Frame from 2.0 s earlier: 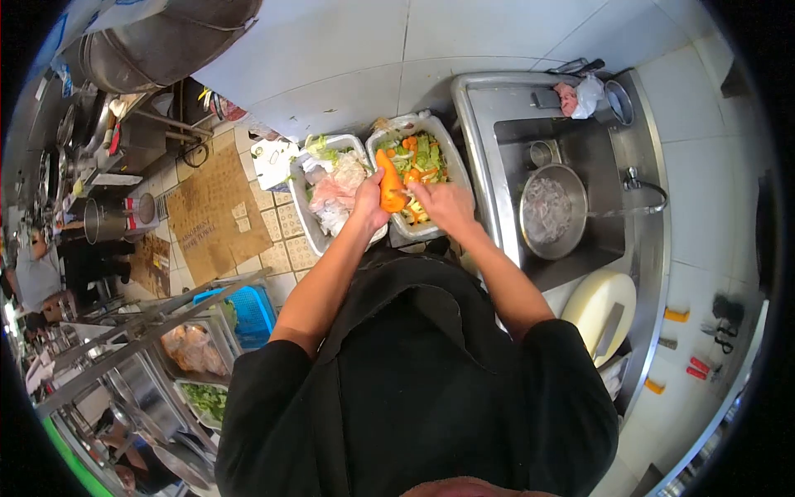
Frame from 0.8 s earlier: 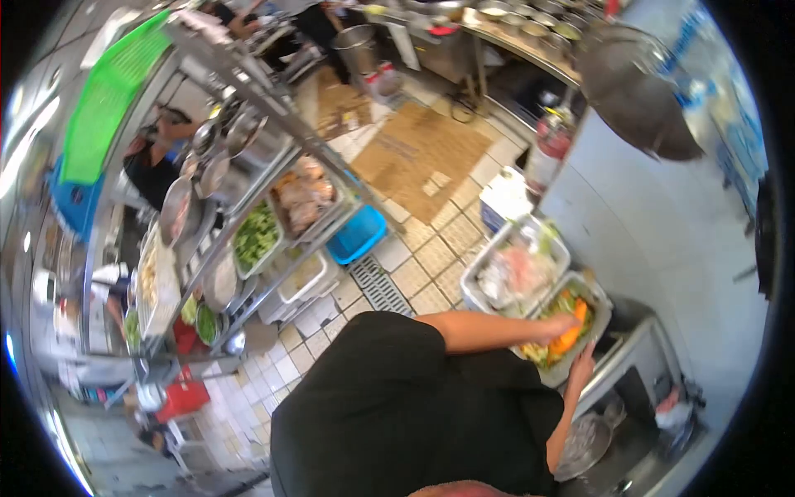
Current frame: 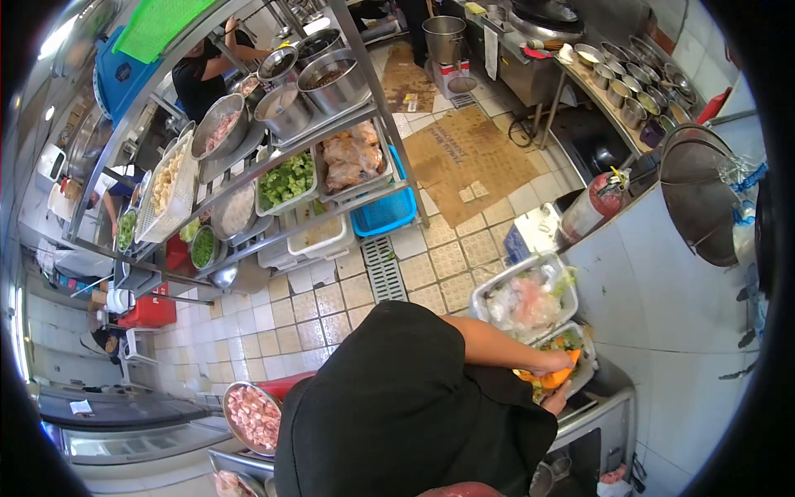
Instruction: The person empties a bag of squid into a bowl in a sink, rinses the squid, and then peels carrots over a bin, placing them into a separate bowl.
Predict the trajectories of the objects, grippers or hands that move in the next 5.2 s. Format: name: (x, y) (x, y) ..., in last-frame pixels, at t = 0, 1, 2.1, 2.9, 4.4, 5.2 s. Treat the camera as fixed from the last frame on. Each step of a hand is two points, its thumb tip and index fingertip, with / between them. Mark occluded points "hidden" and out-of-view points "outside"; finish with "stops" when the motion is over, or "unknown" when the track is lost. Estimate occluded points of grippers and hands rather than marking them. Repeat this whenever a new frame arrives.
large orange carrot: (555, 373) (557, 388) (561, 402) (571, 395) (568, 395) (576, 384)
left hand: (574, 365)/(569, 372) (573, 383)/(565, 390) (577, 395)/(570, 402) (583, 386)/(578, 396) (582, 385)/(576, 393) (584, 377)/(581, 385)
right hand: (572, 381)/(549, 390) (559, 402)/(537, 416) (566, 425)/(542, 432) (569, 427)/(551, 433) (586, 400)/(568, 410) (582, 399)/(563, 410)

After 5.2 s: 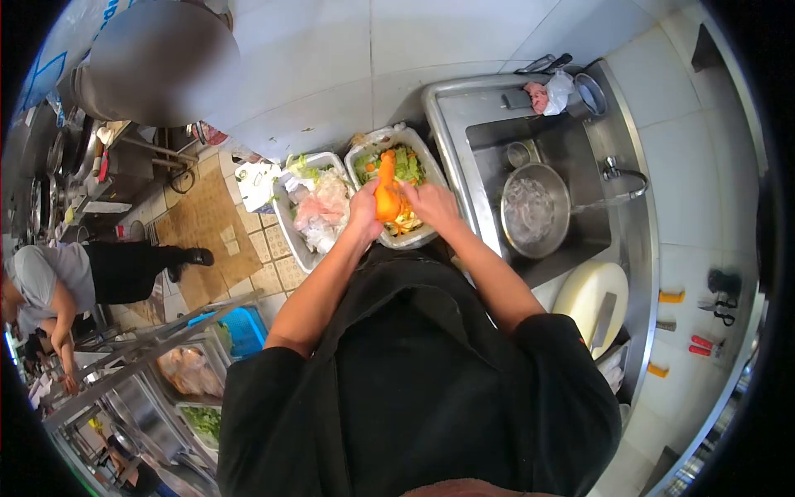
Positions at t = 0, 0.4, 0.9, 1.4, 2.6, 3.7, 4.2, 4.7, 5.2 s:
large orange carrot: (386, 186) (386, 190) (384, 188) (380, 187) (383, 189) (371, 184) (382, 197) (370, 186) (378, 211)
metal vegetable peeler: (396, 186) (395, 188) (393, 190) (395, 185) (387, 209) hidden (393, 155) (379, 199) (397, 155)
left hand: (378, 179)/(390, 179) (376, 178)/(388, 180) (374, 179)/(387, 179) (368, 177)/(382, 179) (370, 181)/(384, 181) (358, 174)/(372, 177) (373, 185)/(389, 189) (360, 177)/(374, 177) (368, 196)/(382, 193)
right hand: (403, 183)/(421, 199) (428, 147)/(439, 170) (399, 186)/(417, 202) (404, 174)/(421, 194) (395, 203)/(417, 218) (402, 160)/(419, 178) (400, 152)/(418, 169) (389, 189)/(412, 205) (401, 152)/(419, 164)

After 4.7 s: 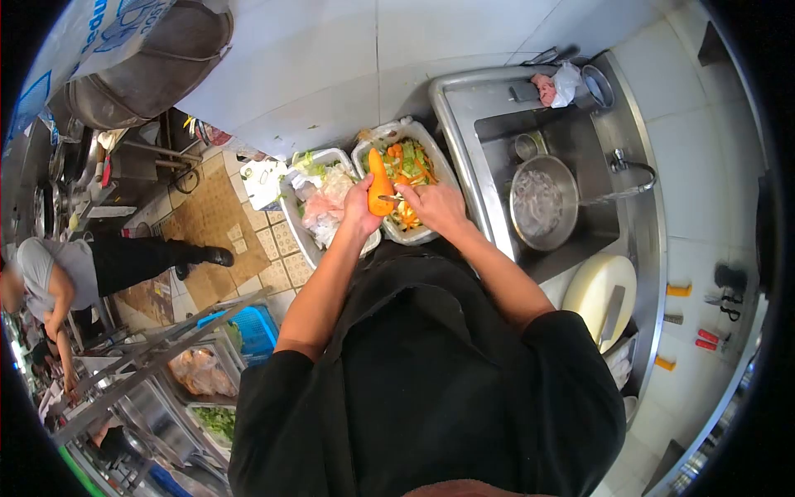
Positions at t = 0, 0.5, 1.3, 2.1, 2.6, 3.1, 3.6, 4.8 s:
large orange carrot: (379, 183) (388, 208) (545, 247) (543, 413) (543, 413) hidden hidden hidden
large orange carrot: hidden hidden hidden hidden (576, 287) (384, 205) (387, 204) (380, 200)
metal vegetable peeler: (390, 198) (406, 151) (558, 268) (583, 297) (597, 315) (412, 224) (398, 215) (388, 216)
left hand: (370, 174)/(384, 174) (379, 195)/(393, 191) (525, 233)/(526, 223) (506, 242)/(504, 232) (513, 265)/(504, 271) (370, 188)/(390, 189) (370, 188)/(385, 188) (359, 192)/(376, 190)
right hand: (400, 188)/(423, 203) (410, 148)/(429, 160) (560, 285)/(553, 277) (541, 383)/(543, 390) (584, 300)/(597, 301) (413, 218)/(422, 227) (408, 208)/(424, 219) (397, 204)/(415, 213)

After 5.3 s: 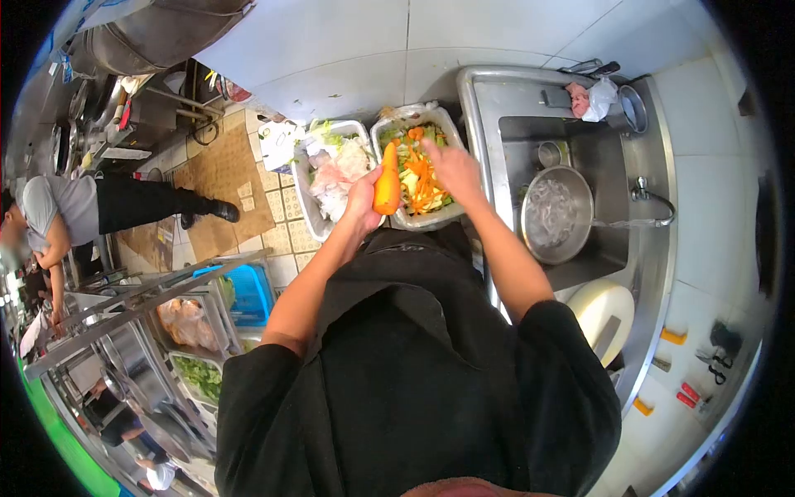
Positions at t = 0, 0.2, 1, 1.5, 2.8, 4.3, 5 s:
large orange carrot: (388, 180) (385, 178) (383, 178) (387, 177) (381, 183) (380, 189) (386, 204)
metal vegetable peeler: (391, 196) (391, 196) (395, 182) hidden (387, 201) hidden (398, 147)
left hand: (376, 167)/(391, 170) (371, 164)/(385, 165) (367, 165)/(384, 166) (378, 162)/(393, 166) (369, 170)/(384, 171) (371, 175)/(386, 178) (376, 188)/(391, 192)
right hand: (424, 146)/(438, 169) (404, 187)/(422, 201) (403, 173)/(421, 189) (418, 155)/(432, 178) (395, 192)/(412, 203) (414, 141)/(430, 160) (408, 139)/(426, 159)

